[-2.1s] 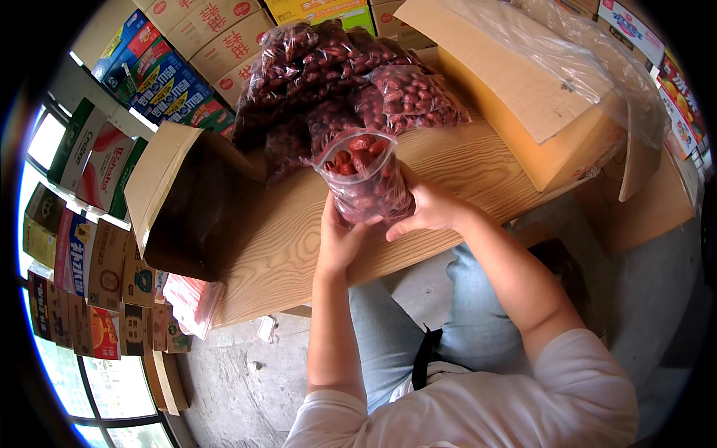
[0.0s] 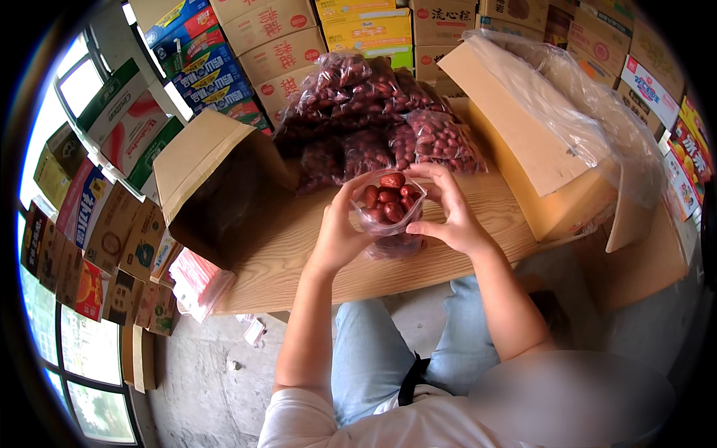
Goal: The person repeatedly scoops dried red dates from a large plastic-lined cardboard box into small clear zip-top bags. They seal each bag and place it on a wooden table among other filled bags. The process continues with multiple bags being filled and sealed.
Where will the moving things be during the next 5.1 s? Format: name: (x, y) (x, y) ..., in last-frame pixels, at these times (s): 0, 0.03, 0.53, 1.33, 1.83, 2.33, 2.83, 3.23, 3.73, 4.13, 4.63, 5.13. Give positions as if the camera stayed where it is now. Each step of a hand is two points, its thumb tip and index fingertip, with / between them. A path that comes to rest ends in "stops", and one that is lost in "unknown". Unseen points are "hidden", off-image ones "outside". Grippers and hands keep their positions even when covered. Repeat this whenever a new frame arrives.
small clear zip-top bag of red dates: (390, 213) (389, 213) (391, 217) (397, 222) (390, 231) (400, 229) (410, 233) (410, 231) (412, 228) (420, 216) (418, 216) (406, 208)
left hand: (390, 225)/(376, 175) (389, 226)/(375, 175) (392, 233)/(377, 168) (364, 213)/(362, 201) (353, 213)/(349, 213) (358, 222)/(356, 219) (401, 227)/(400, 205) (404, 237)/(393, 218) (394, 229)/(387, 222) (387, 212)/(385, 200) (381, 205)/(376, 199) (378, 209)/(353, 178)
right hand: (406, 228)/(412, 178) (408, 225)/(413, 179) (425, 196)/(429, 192) (432, 192)/(434, 192) (435, 201)/(437, 198) (438, 197)/(441, 194) (438, 201)/(442, 197) (441, 195)/(444, 190) (445, 195)/(447, 191) (451, 188)/(455, 187) (432, 209)/(443, 166) (413, 241)/(411, 197)

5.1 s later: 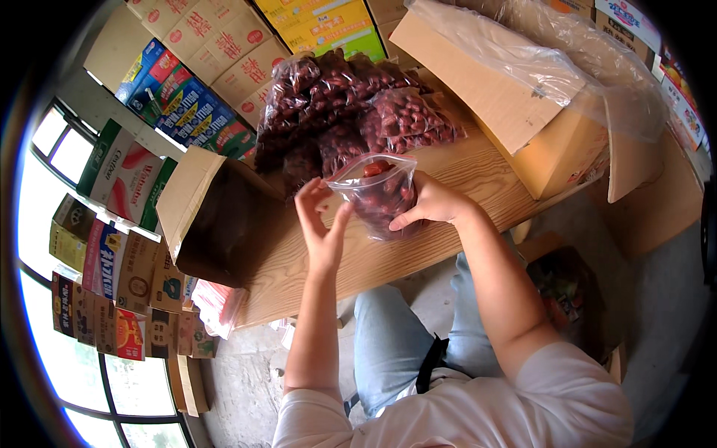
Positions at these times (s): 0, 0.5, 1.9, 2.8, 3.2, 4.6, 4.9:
small clear zip-top bag of red dates: (380, 197) (369, 179) (388, 164) (372, 189) (373, 189) (371, 191) (367, 191)
left hand: (351, 205)/(320, 181) (397, 220)/(378, 194) (388, 226)/(370, 206) (387, 227)/(363, 192) (382, 222)/(361, 197) (383, 220)/(363, 196) (387, 223)/(362, 195)
right hand: (393, 228)/(383, 184) (387, 206)/(380, 167) (389, 205)/(390, 162) (391, 232)/(380, 181) (384, 225)/(379, 180) (402, 228)/(393, 202) (403, 225)/(393, 204)

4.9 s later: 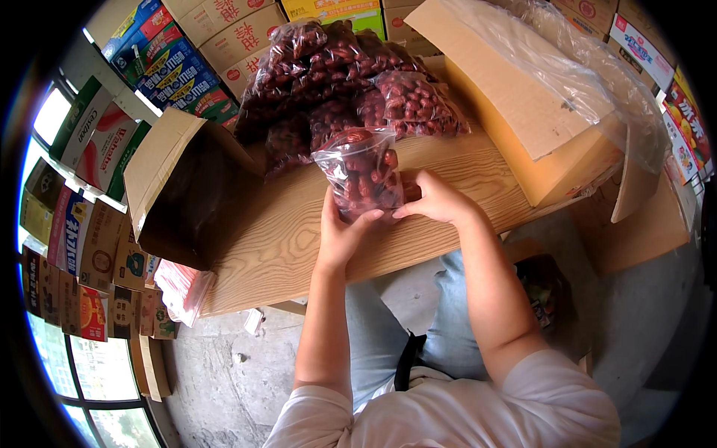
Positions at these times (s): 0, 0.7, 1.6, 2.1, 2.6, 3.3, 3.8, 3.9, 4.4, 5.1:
small clear zip-top bag of red dates: (362, 175) (368, 180) (366, 180) (365, 182) (367, 188) (370, 187) (369, 189) (369, 188) (371, 191) (375, 190)
left hand: (381, 212)/(355, 178) (382, 216)/(360, 180) (384, 216)/(362, 180) (380, 216)/(358, 179) (378, 212)/(352, 171) (380, 215)/(350, 154) (374, 199)/(354, 152) (371, 199)/(352, 152) (342, 193)/(338, 165) (326, 184)/(323, 184)
right hand: (396, 215)/(388, 192) (394, 227)/(381, 184) (398, 212)/(387, 182) (396, 218)/(388, 185) (392, 220)/(384, 178) (383, 196)/(385, 148) (398, 178)/(397, 155) (405, 172)/(403, 159) (411, 155)/(413, 153) (421, 143)/(421, 139)

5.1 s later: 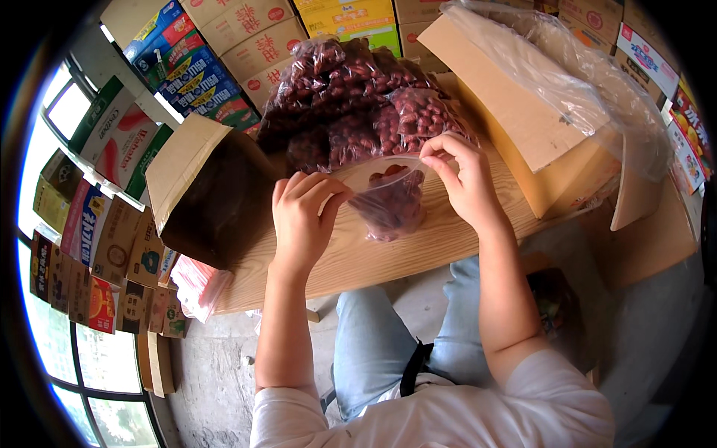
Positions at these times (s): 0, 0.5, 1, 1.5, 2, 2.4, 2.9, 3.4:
small clear zip-top bag of red dates: (388, 199) (390, 199) (398, 207) (400, 208) (400, 209) (400, 210) (401, 214) (393, 215)
left hand: (343, 192)/(341, 193) (345, 191)/(344, 193) (389, 196)/(383, 181) (386, 192)/(384, 186) (385, 191)/(383, 186) (385, 192)/(384, 188) (387, 193)/(386, 190) (341, 212)/(333, 196)
right hand: (430, 157)/(430, 154) (434, 160)/(436, 157) (426, 164)/(430, 144) (428, 173)/(432, 172) (422, 177)/(427, 173) (414, 181)/(417, 178) (407, 186)/(412, 180) (408, 180)/(412, 181)

